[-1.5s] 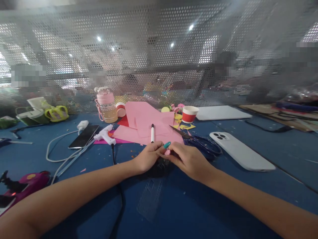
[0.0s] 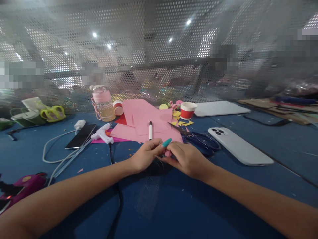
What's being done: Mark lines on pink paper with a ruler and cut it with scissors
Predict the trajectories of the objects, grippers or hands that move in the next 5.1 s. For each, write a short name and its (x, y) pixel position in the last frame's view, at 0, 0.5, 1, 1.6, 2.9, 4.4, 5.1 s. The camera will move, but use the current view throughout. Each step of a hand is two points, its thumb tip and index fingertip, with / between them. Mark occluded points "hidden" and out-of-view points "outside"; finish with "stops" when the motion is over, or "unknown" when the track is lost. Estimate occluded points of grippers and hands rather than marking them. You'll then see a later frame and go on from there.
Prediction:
small folded pink paper piece: (168, 153) (169, 151) (169, 150) (168, 152) (165, 143) (167, 148) (166, 149)
left hand: (173, 144)/(166, 152) (170, 142)/(164, 152) (167, 141)/(161, 151) (172, 144)/(166, 154) (165, 136)/(159, 150) (166, 142)/(162, 154) (165, 150)/(164, 153)
right hand: (163, 156)/(167, 157) (164, 153)/(168, 155) (165, 151)/(167, 152) (163, 157)/(169, 155) (174, 140)/(169, 147) (164, 140)/(167, 155) (166, 142)/(171, 157)

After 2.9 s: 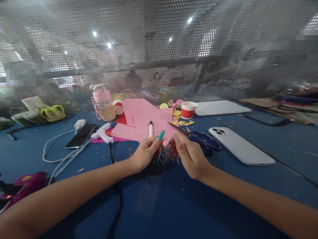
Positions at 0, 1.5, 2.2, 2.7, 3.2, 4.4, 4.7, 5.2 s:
small folded pink paper piece: (165, 143) (167, 148) (167, 148) (167, 149) (167, 145) (174, 156) (173, 155) (170, 148)
left hand: (166, 135)/(160, 150) (166, 142)/(163, 153) (166, 150)/(165, 153) (169, 150)/(164, 155) (167, 139)/(160, 151) (174, 149)/(163, 161) (173, 149)/(163, 161) (167, 142)/(161, 156)
right hand: (175, 140)/(170, 146) (165, 140)/(167, 154) (167, 142)/(172, 156) (168, 142)/(170, 155) (166, 155)/(165, 143) (167, 154)/(174, 160) (169, 154)/(175, 161) (178, 135)/(171, 150)

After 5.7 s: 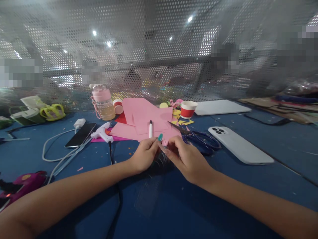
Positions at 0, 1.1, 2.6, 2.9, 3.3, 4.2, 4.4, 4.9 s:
left hand: (162, 139)/(158, 151) (165, 139)/(161, 152) (166, 144)/(161, 156) (166, 143)/(162, 156) (165, 141)/(164, 152) (163, 146)/(161, 153) stops
right hand: (164, 148)/(168, 150) (160, 152)/(162, 145) (171, 136)/(168, 149) (167, 138)/(170, 152) (165, 140)/(168, 154) (165, 145)/(168, 157) stops

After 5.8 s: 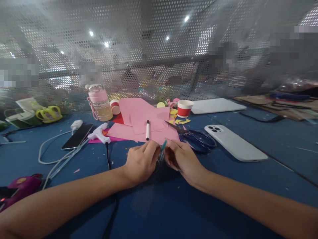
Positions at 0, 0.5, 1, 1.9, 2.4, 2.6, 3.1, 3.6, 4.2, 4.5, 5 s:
small folded pink paper piece: (164, 148) (166, 141) (161, 146) (161, 151) (165, 154) (163, 149) stops
left hand: (159, 147)/(157, 154) (145, 135)/(148, 138) (166, 149)/(159, 150) (170, 157)/(160, 152) (164, 152)/(161, 157) (160, 143)/(157, 155) (163, 150)/(160, 150) (163, 152)/(159, 151) (164, 154)/(159, 152) stops
right hand: (163, 140)/(167, 153) (163, 136)/(167, 149) (155, 145)/(164, 154) (159, 145)/(167, 158) (161, 143)/(166, 158) (164, 140)/(164, 154) (162, 143)/(166, 158) (174, 150)/(168, 160) (170, 139)/(164, 154) (160, 145)/(165, 156) (162, 141)/(165, 154)

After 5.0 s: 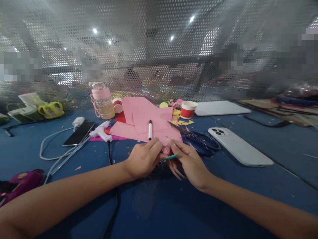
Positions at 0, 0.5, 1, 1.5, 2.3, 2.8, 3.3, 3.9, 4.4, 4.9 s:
left hand: (170, 154)/(162, 154) (170, 154)/(163, 154) (170, 157)/(164, 153) (170, 156)/(162, 153) (166, 150)/(164, 156) (162, 144)/(159, 154) stops

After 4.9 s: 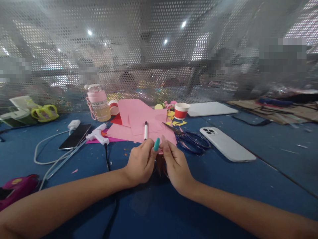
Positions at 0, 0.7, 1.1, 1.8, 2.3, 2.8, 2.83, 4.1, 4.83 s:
right hand: (162, 141)/(159, 154) (162, 142)/(160, 156) (163, 142)/(157, 155) (164, 144)/(156, 154) (162, 145)/(158, 158) (162, 145)/(160, 156) (162, 145)/(160, 156) (161, 142)/(161, 155) (162, 146)/(164, 160)

